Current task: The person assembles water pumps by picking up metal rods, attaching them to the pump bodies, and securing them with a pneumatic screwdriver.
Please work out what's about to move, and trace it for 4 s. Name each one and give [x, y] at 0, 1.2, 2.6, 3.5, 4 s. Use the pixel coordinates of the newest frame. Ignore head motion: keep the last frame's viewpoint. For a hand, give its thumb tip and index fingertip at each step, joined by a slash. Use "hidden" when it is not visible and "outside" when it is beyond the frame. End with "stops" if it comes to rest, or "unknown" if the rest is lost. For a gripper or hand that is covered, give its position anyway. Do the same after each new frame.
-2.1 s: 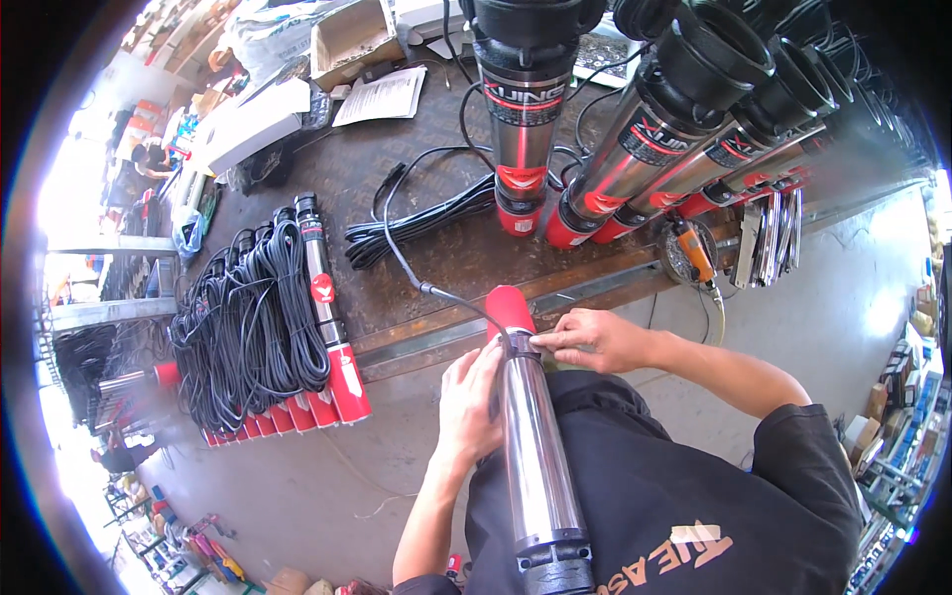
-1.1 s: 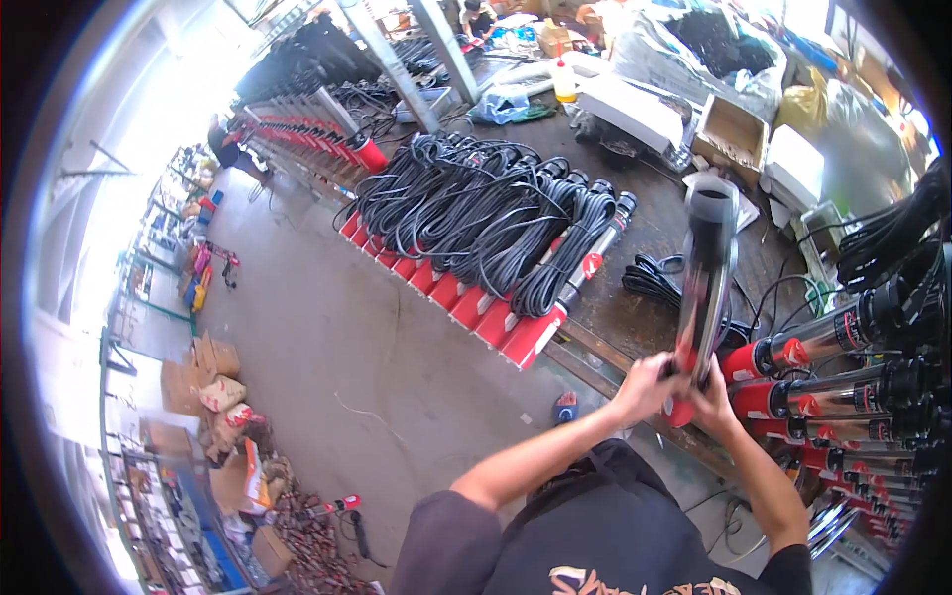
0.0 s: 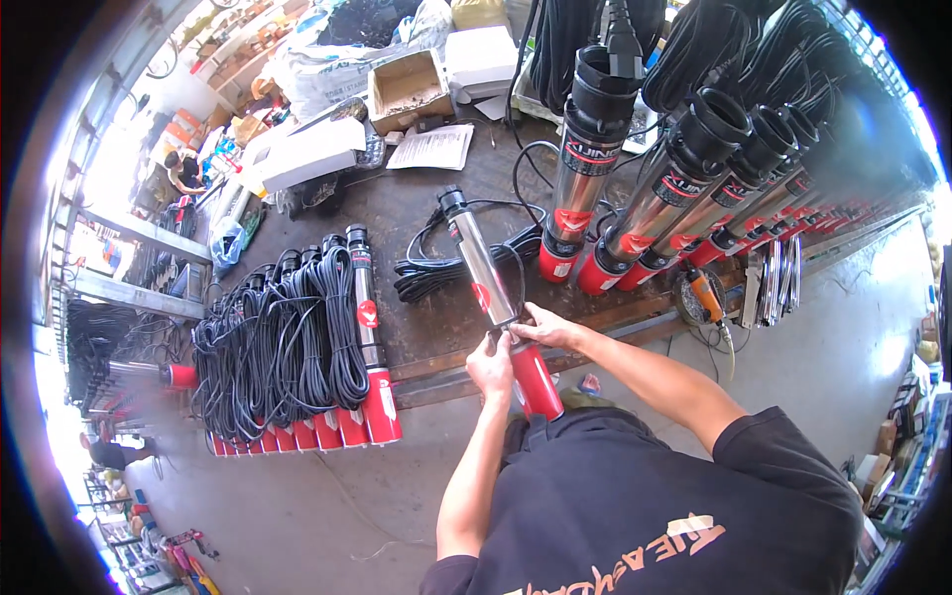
orange pneumatic screwdriver: [705, 295] [705, 295] [705, 295] [682, 284] [738, 321]
left hand: [506, 334]/[501, 327] [519, 330]/[499, 325] [528, 333]/[501, 323] [512, 338]/[489, 329] [519, 338]/[500, 329]
right hand: [510, 326]/[511, 315] [579, 306]/[585, 298] [527, 324]/[532, 319] [692, 272]/[674, 268] [739, 322]/[727, 303]

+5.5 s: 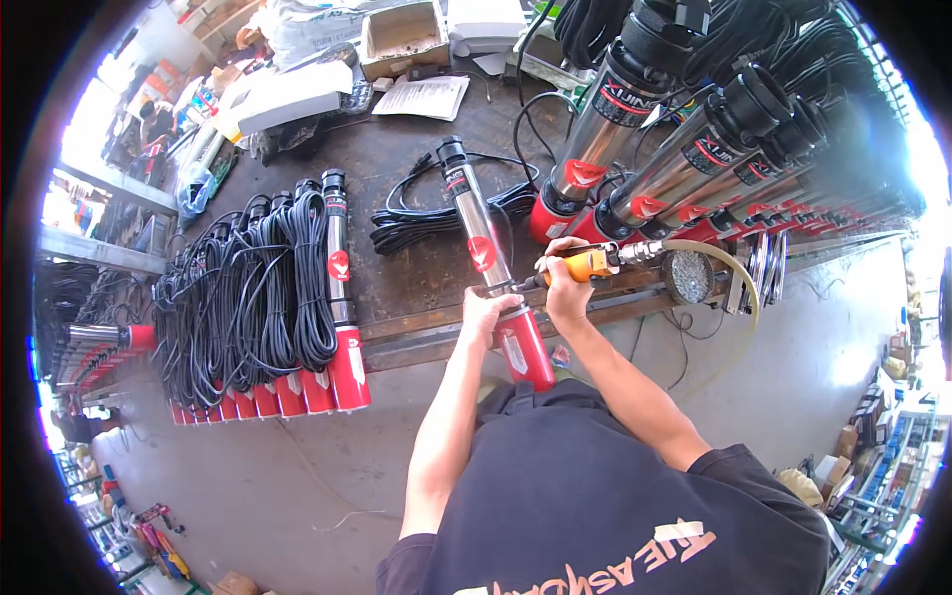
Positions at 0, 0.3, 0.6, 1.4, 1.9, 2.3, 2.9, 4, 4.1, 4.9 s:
orange pneumatic screwdriver: [580, 266] [581, 263] [576, 267] [591, 260] [735, 378] [735, 417] [825, 354] [569, 293] [563, 297] [589, 288]
left hand: [519, 297]/[489, 285] [519, 297]/[490, 285] [520, 296]/[492, 286] [515, 296]/[490, 286] [678, 286]/[680, 279] [675, 273]/[671, 272] [625, 266]/[635, 284] [476, 303]/[489, 302] [462, 295]/[474, 294] [513, 286]/[498, 295]
right hand: [548, 256]/[560, 246] [547, 256]/[557, 244] [542, 260]/[554, 248] [537, 259]/[543, 253] [658, 360]/[670, 357] [663, 395]/[675, 393] [735, 343]/[747, 336] [544, 285]/[550, 276] [534, 293]/[540, 284] [556, 280]/[563, 268]

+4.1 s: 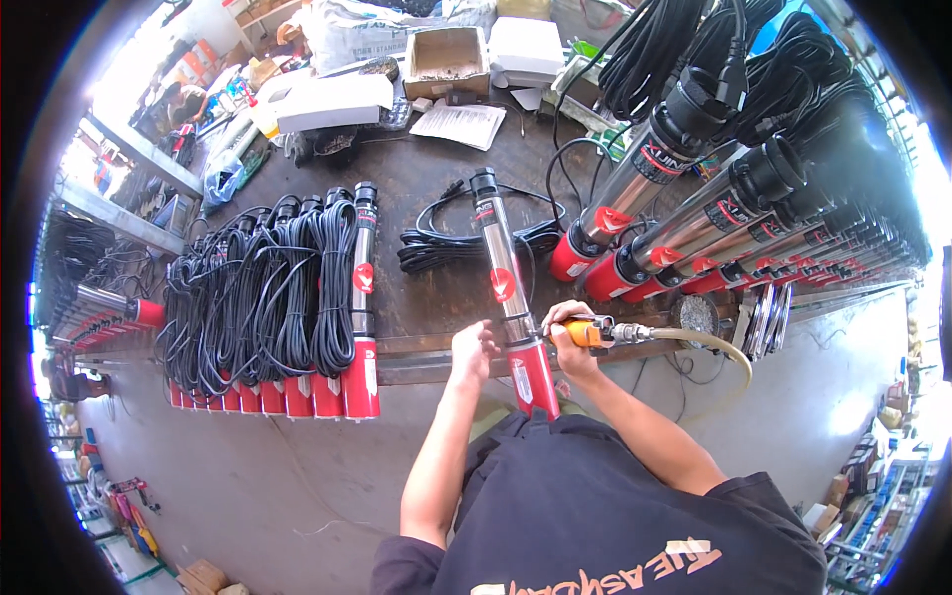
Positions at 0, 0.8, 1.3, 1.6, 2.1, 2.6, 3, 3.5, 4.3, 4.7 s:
orange pneumatic screwdriver: [583, 333] [600, 325] [612, 326] [607, 310] [591, 275] [535, 196] [525, 172] [518, 181] [561, 196] [556, 193]
left hand: [478, 322]/[490, 321] [529, 318]/[512, 325] [478, 328]/[483, 325] [496, 308]/[504, 310] [491, 274]/[502, 278] [492, 224]/[498, 220] [465, 249]/[463, 242] [452, 252]/[461, 254] [495, 225]/[506, 226] [499, 222]/[505, 224]
right hand: [550, 327]/[558, 319] [572, 316]/[580, 305] [580, 313]/[588, 299] [569, 300]/[577, 280] [556, 267]/[564, 247] [509, 193]/[511, 181] [499, 168]/[504, 159] [489, 182]/[491, 177] [530, 191]/[531, 173] [527, 189]/[526, 174]

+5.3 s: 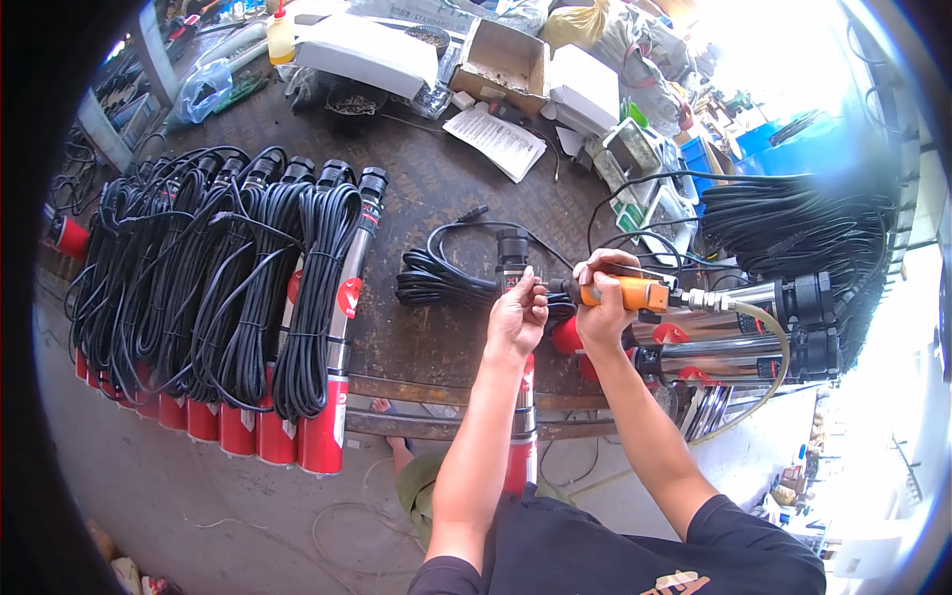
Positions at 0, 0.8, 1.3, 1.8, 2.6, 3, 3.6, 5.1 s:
steel water pump with red base: [525, 379] [525, 379] [525, 379] [525, 379] [519, 368] [510, 372] [409, 364] [495, 397]
orange pneumatic screwdriver: [628, 293] [645, 320] [630, 325] [587, 261] [575, 243] [630, 343] [572, 406] [599, 409]
left hand: [526, 271]/[533, 279] [508, 282]/[528, 290] [518, 283]/[528, 298] [510, 271]/[521, 268] [540, 406]/[492, 375] [528, 410]/[477, 380] [435, 398]/[394, 376] [538, 415]/[533, 381]
right hand: [598, 275]/[608, 257] [614, 304]/[622, 281] [587, 306]/[597, 293] [554, 248]/[560, 236] [542, 237]/[544, 232] [600, 314]/[614, 290] [579, 390]/[557, 389] [696, 417]/[689, 420]

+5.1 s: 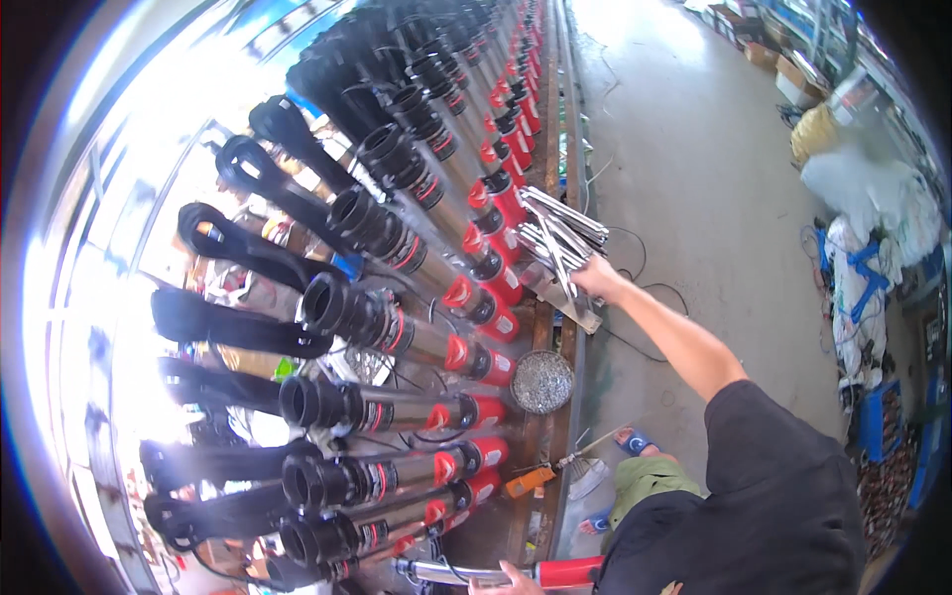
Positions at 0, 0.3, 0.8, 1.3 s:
shiny metal rod: [558, 260] [524, 457] [498, 579] [520, 538]
left hand: [508, 561]/[472, 577] [536, 506]/[510, 501] [508, 572]/[503, 573] [428, 542]/[432, 547]
right hand: [569, 279]/[576, 285] [535, 480]/[531, 486] [502, 575]/[498, 562] [520, 550]/[526, 533]

